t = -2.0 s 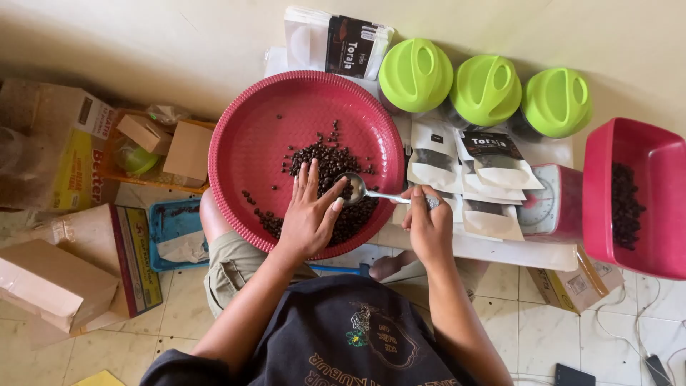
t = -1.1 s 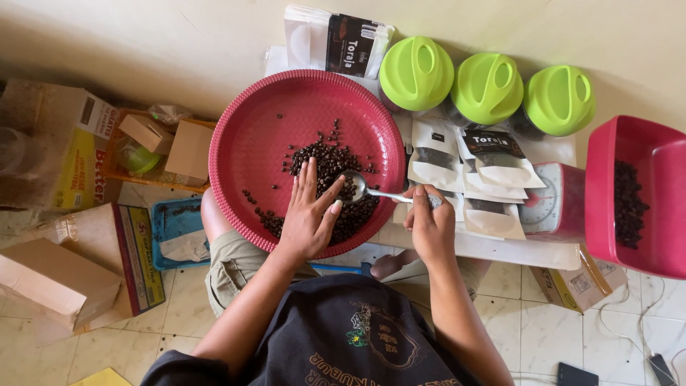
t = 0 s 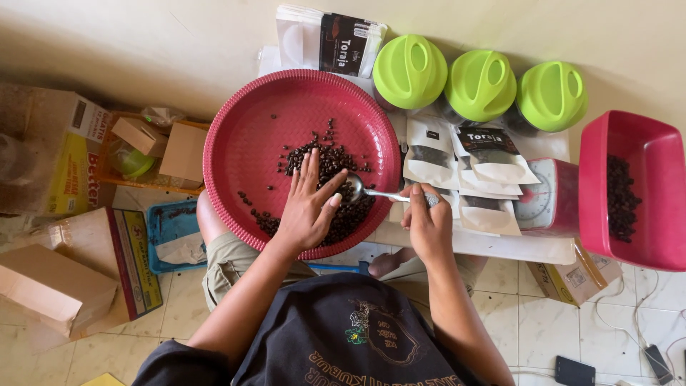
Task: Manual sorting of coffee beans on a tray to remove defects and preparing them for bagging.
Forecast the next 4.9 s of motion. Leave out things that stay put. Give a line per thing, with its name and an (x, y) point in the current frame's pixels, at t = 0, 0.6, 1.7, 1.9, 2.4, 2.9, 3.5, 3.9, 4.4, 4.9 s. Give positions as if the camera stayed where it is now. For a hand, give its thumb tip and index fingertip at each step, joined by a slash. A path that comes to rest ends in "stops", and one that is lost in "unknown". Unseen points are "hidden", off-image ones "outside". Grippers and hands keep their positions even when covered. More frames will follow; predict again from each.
metal spoon: (373, 193) (417, 183) outside (494, 173) (360, 201) (354, 199) stops
white and black Toraja coffee pouch: (332, 42) (332, 42) (332, 42) (332, 42) (332, 42) (332, 42) (332, 42) (322, 53) (325, 53) (332, 74)
left hand: (338, 196)/(347, 171) (337, 193)/(345, 161) (316, 181)/(329, 169) (299, 181)/(310, 168) (270, 193)/(263, 174) (279, 201)/(266, 177) (288, 205)/(270, 175) (291, 211)/(280, 185) (292, 212)/(276, 182) (279, 199)/(258, 171)
right hand: (415, 186)/(398, 199) (456, 188)/(434, 199) outside (501, 208)/(495, 195) (376, 214)/(377, 208) (415, 187)/(421, 181) (338, 79)/(345, 44) (349, 77)/(356, 43) (353, 75)/(354, 71) (375, 99)/(385, 86)

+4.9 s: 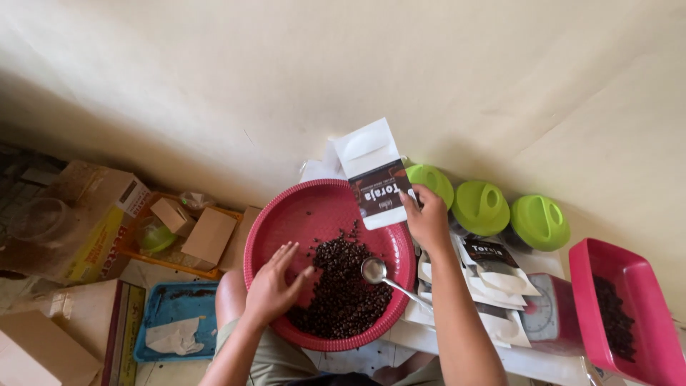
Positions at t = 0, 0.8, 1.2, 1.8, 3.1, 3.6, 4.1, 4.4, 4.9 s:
white and black Toraja coffee pouch: (375, 176) (388, 256) (405, 232) (410, 229) (440, 223) (434, 227) (441, 214) (434, 220) (423, 219)
left hand: (312, 271)/(295, 244) (349, 236)/(346, 239) (360, 228)/(335, 210) (387, 251)/(404, 246) (417, 252)/(418, 245) (419, 248)/(419, 255) (429, 248)/(429, 255) (429, 251)/(427, 259) (416, 249)/(418, 260)
right hand: (403, 197)/(410, 188) (423, 263)/(423, 247) (429, 253)/(426, 262) (393, 261)/(403, 247) (430, 254)/(422, 254) (426, 257)/(421, 250) (429, 254)/(424, 263) (435, 257)/(430, 274) (441, 258)/(433, 279)

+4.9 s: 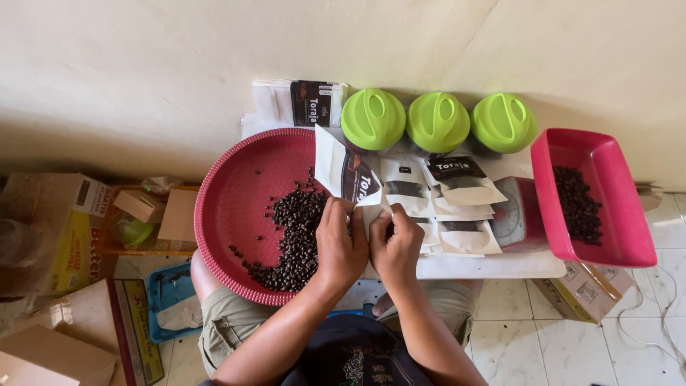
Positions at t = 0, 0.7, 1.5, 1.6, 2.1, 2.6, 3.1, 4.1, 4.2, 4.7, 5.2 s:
white and black Toraja coffee pouch: (347, 174) (319, 186) (316, 208) (315, 207) (321, 208) (329, 207) (304, 204) (378, 205) (378, 214) (381, 215) (383, 223)
left hand: (357, 205)/(360, 216) (340, 208)/(327, 174) (277, 193)/(310, 185) (273, 191)/(310, 183) (283, 189)/(330, 178) (324, 191)/(302, 180) (259, 170)/(301, 176) (358, 226)/(334, 167) (380, 243)/(375, 186) (391, 242)/(374, 174) (407, 263)/(391, 203)
right hand: (387, 207)/(382, 231) (372, 219)/(360, 205) (368, 212)/(373, 218) (366, 224)/(362, 221) (347, 233)/(352, 243) (344, 231)/(347, 218) (387, 224)/(376, 211) (392, 234)/(400, 204) (393, 236)/(396, 212) (646, 272)/(659, 275) (618, 260)/(632, 246)

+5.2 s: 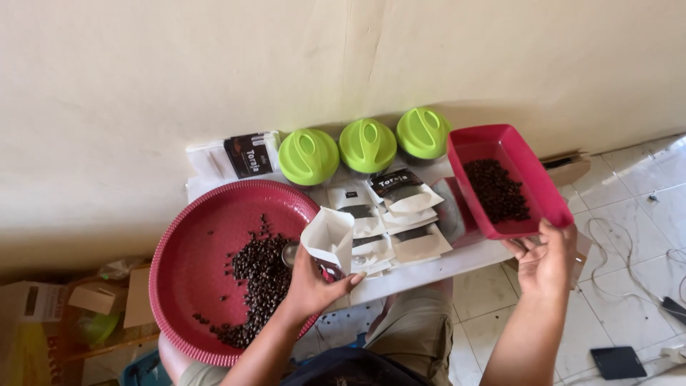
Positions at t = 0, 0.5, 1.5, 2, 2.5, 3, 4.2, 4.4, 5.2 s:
white and black Toraja coffee pouch: (329, 244) (330, 241) (223, 268) (238, 264) (258, 270) (259, 271) (264, 258) stops
rectangular pink plastic tub: (507, 182) (389, 199) (339, 200) (354, 189) (329, 183) (315, 184) (313, 176) (313, 175) (300, 179)
left hand: (358, 277)/(334, 224) (343, 273)/(339, 239) (263, 291)/(208, 235) (273, 290)/(213, 234) (293, 295)/(251, 232) (294, 291)/(250, 232) (300, 279)/(251, 222) stops
right hand: (544, 229)/(553, 214) (408, 252)/(425, 209) (377, 214)/(373, 189) (387, 208)/(394, 180) (356, 210)/(369, 172) (326, 230)/(345, 178) (321, 237)/(340, 186) (320, 238)/(339, 186) (310, 250)/(328, 198)

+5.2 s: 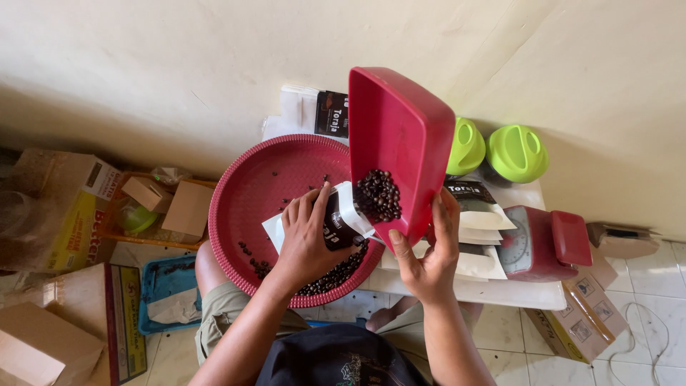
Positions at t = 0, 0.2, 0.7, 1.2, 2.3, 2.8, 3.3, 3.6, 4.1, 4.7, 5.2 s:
white and black Toraja coffee pouch: (330, 221) (328, 220) (330, 221) (333, 221) (327, 208) (357, 203) (356, 205) (342, 203) (341, 198) (404, 203) (409, 225)
rectangular pink plastic tub: (400, 159) (391, 158) (387, 161) (378, 170) (479, 175) (520, 229) (576, 245) (587, 236) (580, 230) (610, 232) (610, 232)
left hand: (356, 252)/(327, 183) (354, 252)/(326, 183) (356, 252)/(326, 185) (359, 252)/(329, 182) (355, 240)/(310, 174) (387, 236)/(340, 165) (386, 238)/(337, 170) (371, 232)/(324, 167) (369, 228)/(322, 164) (449, 240)/(376, 151) (415, 248)/(394, 241)
right hand: (392, 231)/(434, 187) (386, 233)/(429, 189) (383, 239)/(429, 200) (383, 247)/(428, 217) (455, 238)/(508, 216) (595, 298)/(589, 282) (659, 308)/(635, 296) (665, 300)/(642, 277) (652, 292)/(633, 272) (397, 257)/(423, 213) (406, 242)/(405, 245)

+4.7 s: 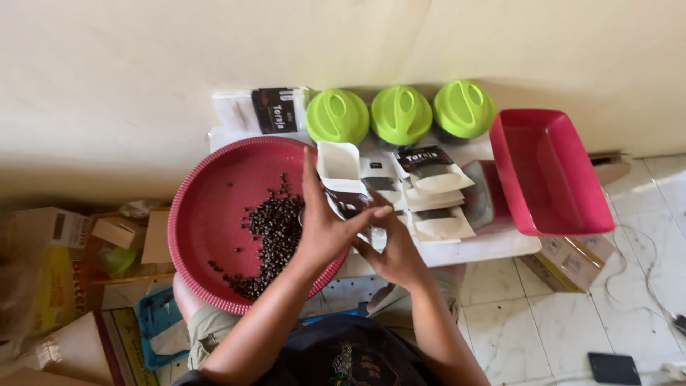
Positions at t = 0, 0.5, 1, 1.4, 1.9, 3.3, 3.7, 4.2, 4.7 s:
white and black Toraja coffee pouch: (347, 189) (357, 209) (356, 214) (348, 223) (341, 238) (342, 253) stops
left hand: (392, 215)/(305, 144) (364, 231)/(345, 228) (351, 229)/(343, 238) (345, 226)/(336, 242) (347, 232)/(342, 241) (340, 236)/(340, 237) (340, 240)/(342, 245) (345, 248)/(340, 248) (338, 245)/(329, 247)
right hand: (356, 242)/(372, 194) (357, 226)/(359, 229) (359, 221)/(365, 238) (352, 229)/(364, 252) (343, 225)/(363, 252) (348, 236)/(351, 240) (345, 238)/(347, 243) (340, 239)/(344, 244) (357, 234)/(361, 236)

